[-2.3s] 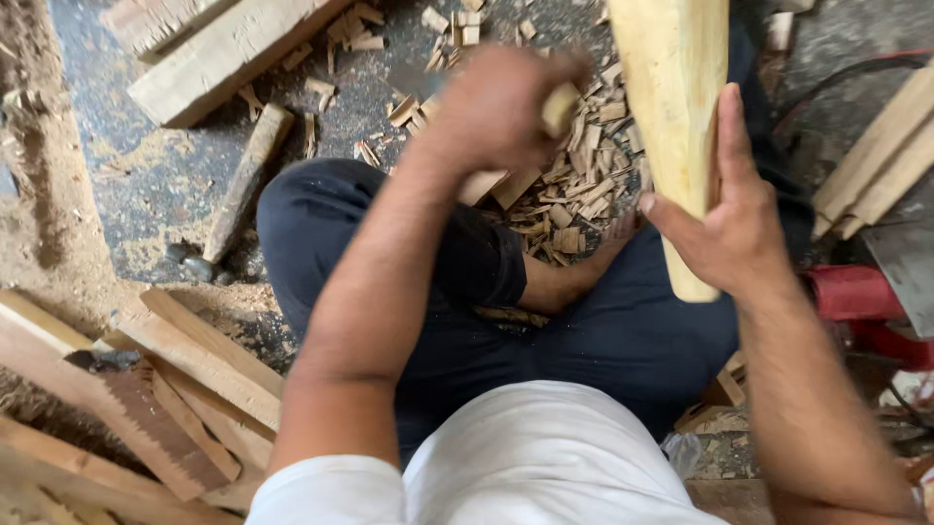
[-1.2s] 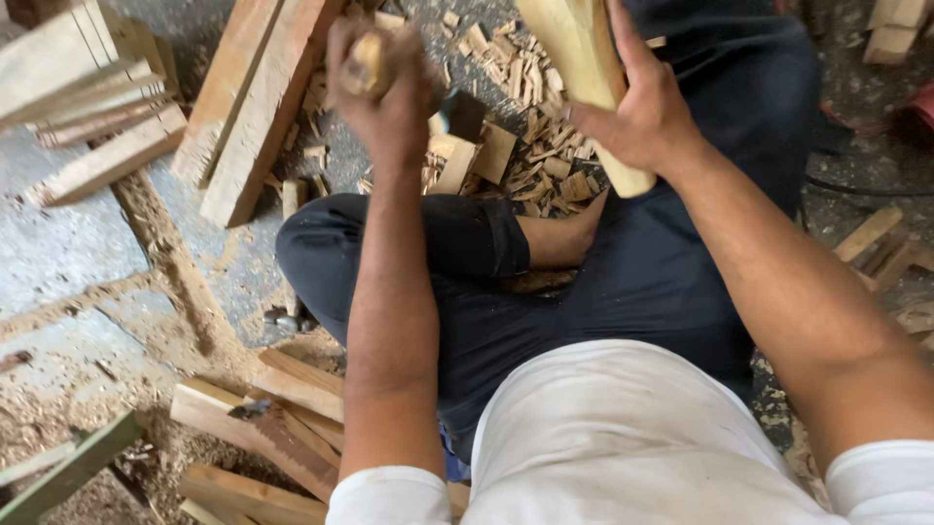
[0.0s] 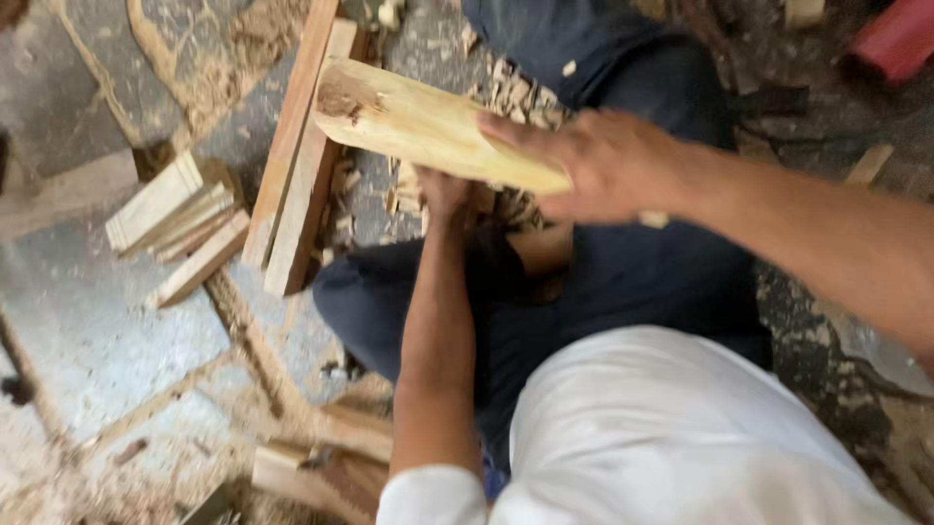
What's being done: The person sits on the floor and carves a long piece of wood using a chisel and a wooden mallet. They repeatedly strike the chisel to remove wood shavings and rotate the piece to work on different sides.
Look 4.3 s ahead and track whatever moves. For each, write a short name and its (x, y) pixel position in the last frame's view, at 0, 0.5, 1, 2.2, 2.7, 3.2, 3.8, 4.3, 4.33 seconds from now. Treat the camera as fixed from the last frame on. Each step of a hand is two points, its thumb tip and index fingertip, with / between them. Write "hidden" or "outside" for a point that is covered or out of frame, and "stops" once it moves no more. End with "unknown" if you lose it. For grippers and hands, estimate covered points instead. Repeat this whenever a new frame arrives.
pale wooden club mallet: (460, 134) (608, 136) (605, 163) (440, 129) (453, 124) (624, 145) (599, 118) (503, 77) (515, 69)
wood-handled chisel with teal neck: (410, 143) (406, 145) (402, 145) hidden (380, 168) (467, 121) (506, 109) stops
left hand: (464, 138)/(416, 113) (424, 118)/(418, 131) (410, 121)/(394, 125) (435, 118)/(408, 105) (422, 125)/(406, 104) (506, 128)/(493, 116) (537, 111)/(521, 63) (521, 114)/(500, 69) (520, 117)/(501, 71)
right hand: (532, 194)/(448, 107) (638, 219)/(657, 114) (641, 238)/(651, 137) (526, 205)/(446, 113) (554, 217)/(506, 113) (648, 227)/(660, 115) (628, 174)/(632, 139) (528, 154)/(484, 52) (523, 157)/(478, 49)

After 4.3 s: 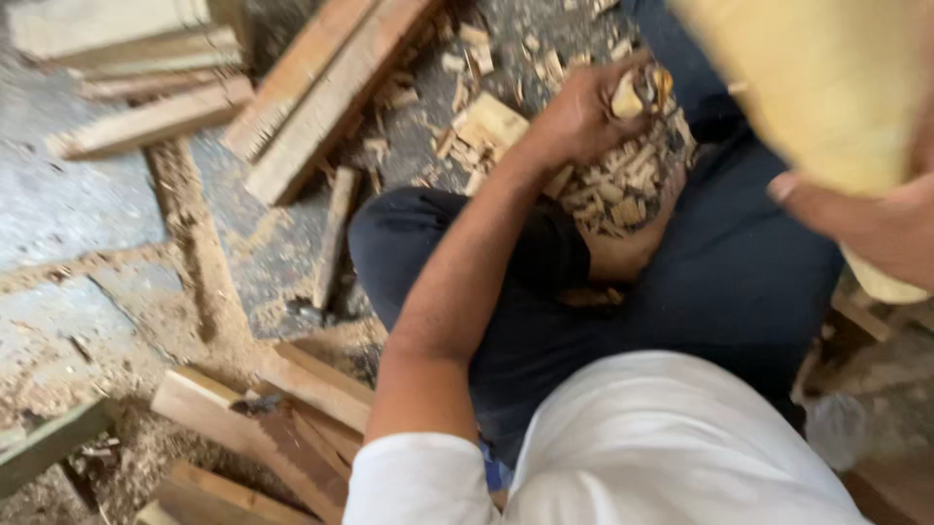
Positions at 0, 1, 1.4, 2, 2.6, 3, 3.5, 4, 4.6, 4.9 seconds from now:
pale wooden club mallet: (817, 88) (729, 125) (746, 136) (619, 84) (606, 135) (668, 109) (646, 47) (594, 69) (564, 84) (561, 91)
wood-handled chisel with teal neck: (632, 98) (512, 117) hidden hidden (516, 149) (499, 137) (477, 121) (454, 104) (504, 66) (523, 104)
left hand: (645, 116)/(651, 58) (562, 110)/(543, 103) (551, 146)/(539, 134) (555, 133)/(545, 121) (558, 157)/(545, 147) (532, 147)/(520, 139) (525, 131)/(513, 123) (441, 110)/(419, 107) (538, 94)/(489, 97) (560, 136)/(519, 140)
right hand: (724, 181)/(810, 45) (695, 219)/(821, 94) (694, 227)/outside (650, 179)/(635, 58) (652, 199)/(625, 103) (672, 172)/(637, 68) (648, 173)/(695, 20) (590, 139)/(630, 52) (575, 139)/(602, 73) (580, 147)/(601, 79)

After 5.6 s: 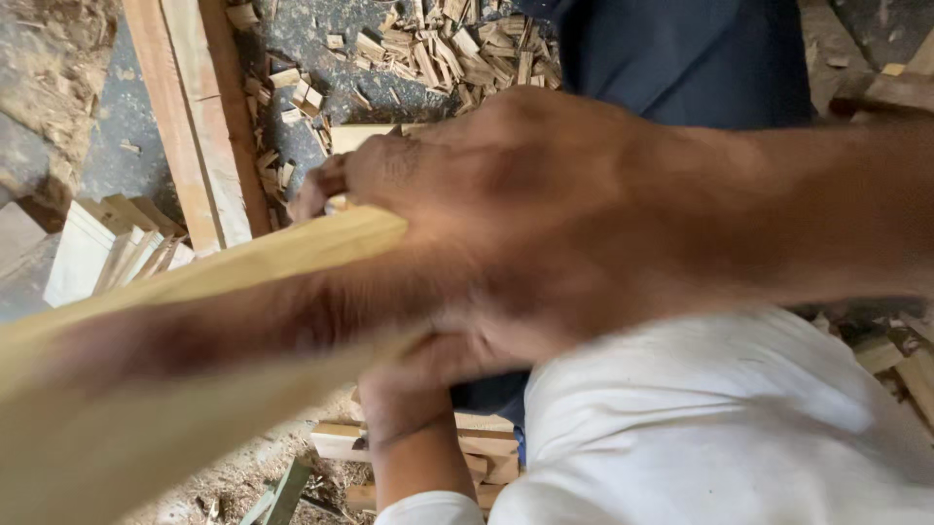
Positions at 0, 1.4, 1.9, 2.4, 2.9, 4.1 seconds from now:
pale wooden club mallet: (204, 372) (206, 365) (200, 401) (295, 236) (311, 206) (418, 18)
wood-handled chisel with teal neck: (343, 201) (346, 192) (344, 180) hidden hidden (331, 72)
left hand: (386, 168)/(369, 180) (373, 195)/(358, 202) (376, 170)/(357, 177) (379, 134)/(362, 141) (380, 114)/(363, 121) (393, 145)/(303, 120)
right hand: (421, 279)/(294, 202) (414, 437)/(247, 399) (438, 336)/(321, 291) (446, 268)/(324, 203) (426, 254)/(310, 184) (392, 116)/(366, 75)

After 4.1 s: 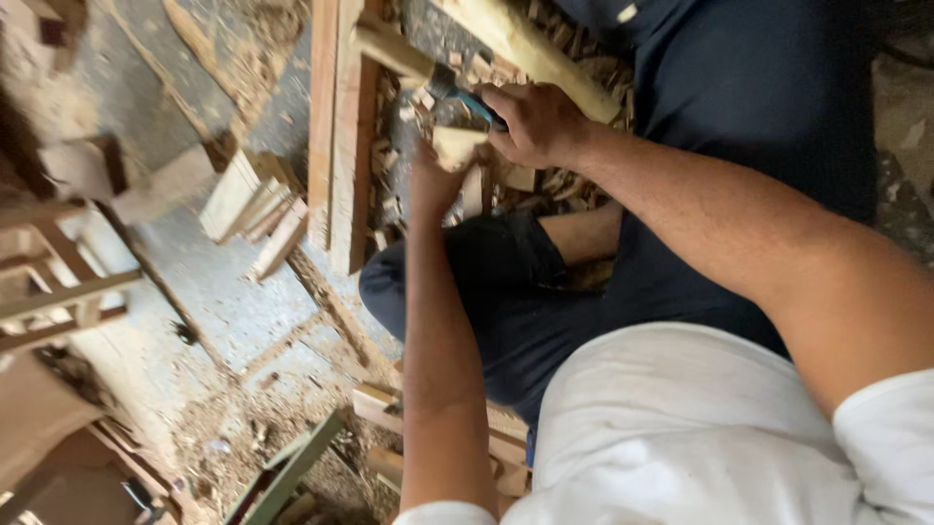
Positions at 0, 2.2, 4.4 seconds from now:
pale wooden club mallet: (525, 51) (509, 118) outside
wood-handled chisel with teal neck: (445, 85) (433, 106) hidden
notched wooden workpiece: (474, 190) (446, 205) (446, 205)
left hand: (482, 154)/(415, 121) (458, 84)/(452, 93) unknown
right hand: (486, 129)/(472, 91) (494, 161)/(373, 71) (737, 45)/outside

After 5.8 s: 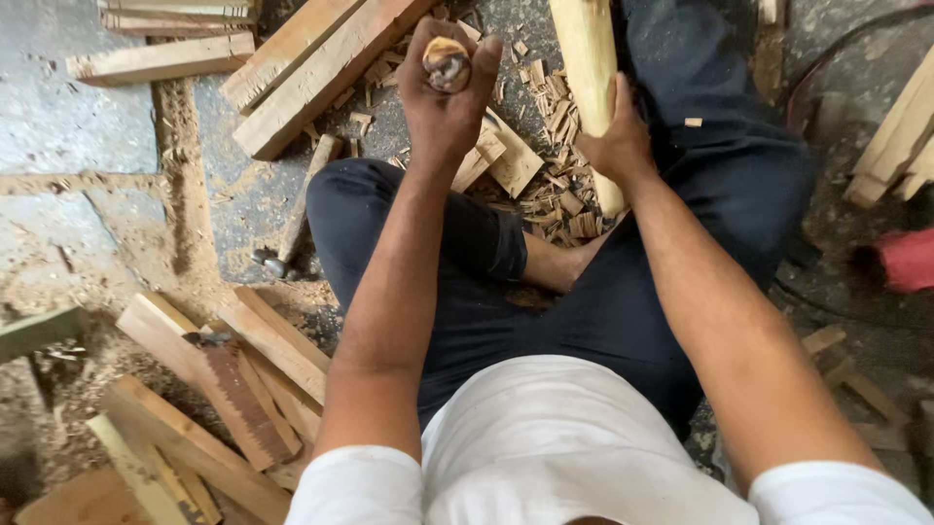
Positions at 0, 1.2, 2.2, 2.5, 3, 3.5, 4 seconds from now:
pale wooden club mallet: (591, 73) (619, 89) (619, 89) (580, 86) (576, 107) (597, 114) (624, 124)
wood-handled chisel with teal neck: (450, 70) (555, 77) (486, 95) (491, 86) (467, 68) (503, 95) (461, 74)
notched wooden workpiece: (476, 160) (440, 162) (481, 166) stops
left hand: (484, 50)/(470, 61) (453, 179)/(429, 143) (479, 40)/(476, 21) (527, 75)/(514, 72) (502, 55)/(488, 62) (538, 98)/(528, 105) (494, 55)/(482, 69)
right hand: (575, 135)/(625, 59) (545, 99)/(548, 86) (512, 136)/(504, 104) (550, 143)/(591, 76) (553, 128)/(583, 90) unknown

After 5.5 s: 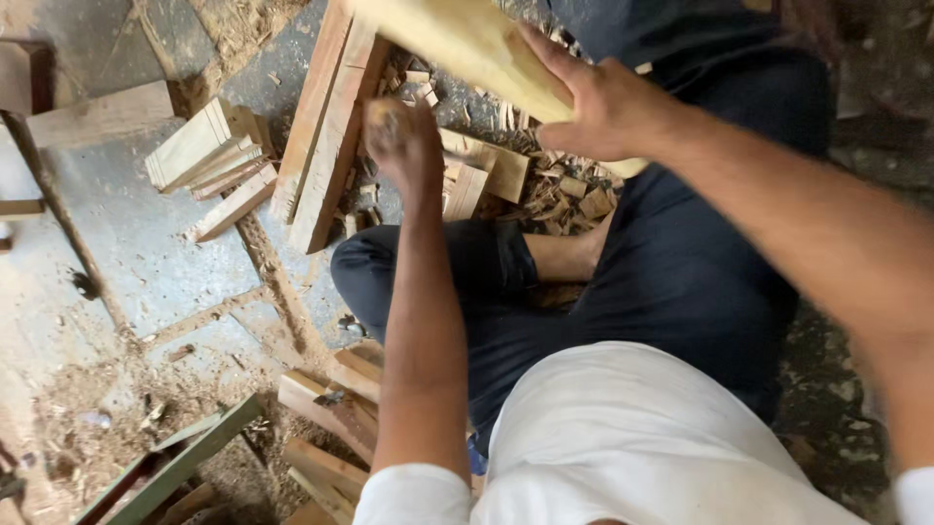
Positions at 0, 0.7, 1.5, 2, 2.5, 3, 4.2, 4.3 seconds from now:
pale wooden club mallet: (474, 51) (536, 53) (536, 53) (536, 53) (536, 53) (546, 67) (173, 402) (356, 257)
wood-handled chisel with teal neck: (394, 128) (481, 81) (479, 64) (486, 63) (476, 84) (393, 187) hidden hidden
notched wooden workpiece: (464, 190) (467, 180) (458, 179) (449, 172) (457, 185) (455, 199) hidden hidden
left hand: (418, 93)/(401, 95) (461, 171)/(448, 163) (468, 215)/(435, 190) (467, 196)/(431, 181) (472, 205)/(438, 179) (354, 182)/(345, 190) (414, 184)/(401, 183) (416, 178)/(403, 176)
right hand: (547, 137)/(525, 22) (505, 127)/(506, 118) (507, 103)/(504, 91) (506, 99)/(504, 90) (504, 112)/(508, 104) (556, 90)/(534, 19) (421, 301)/(317, 345) (479, 238)/(368, 256)

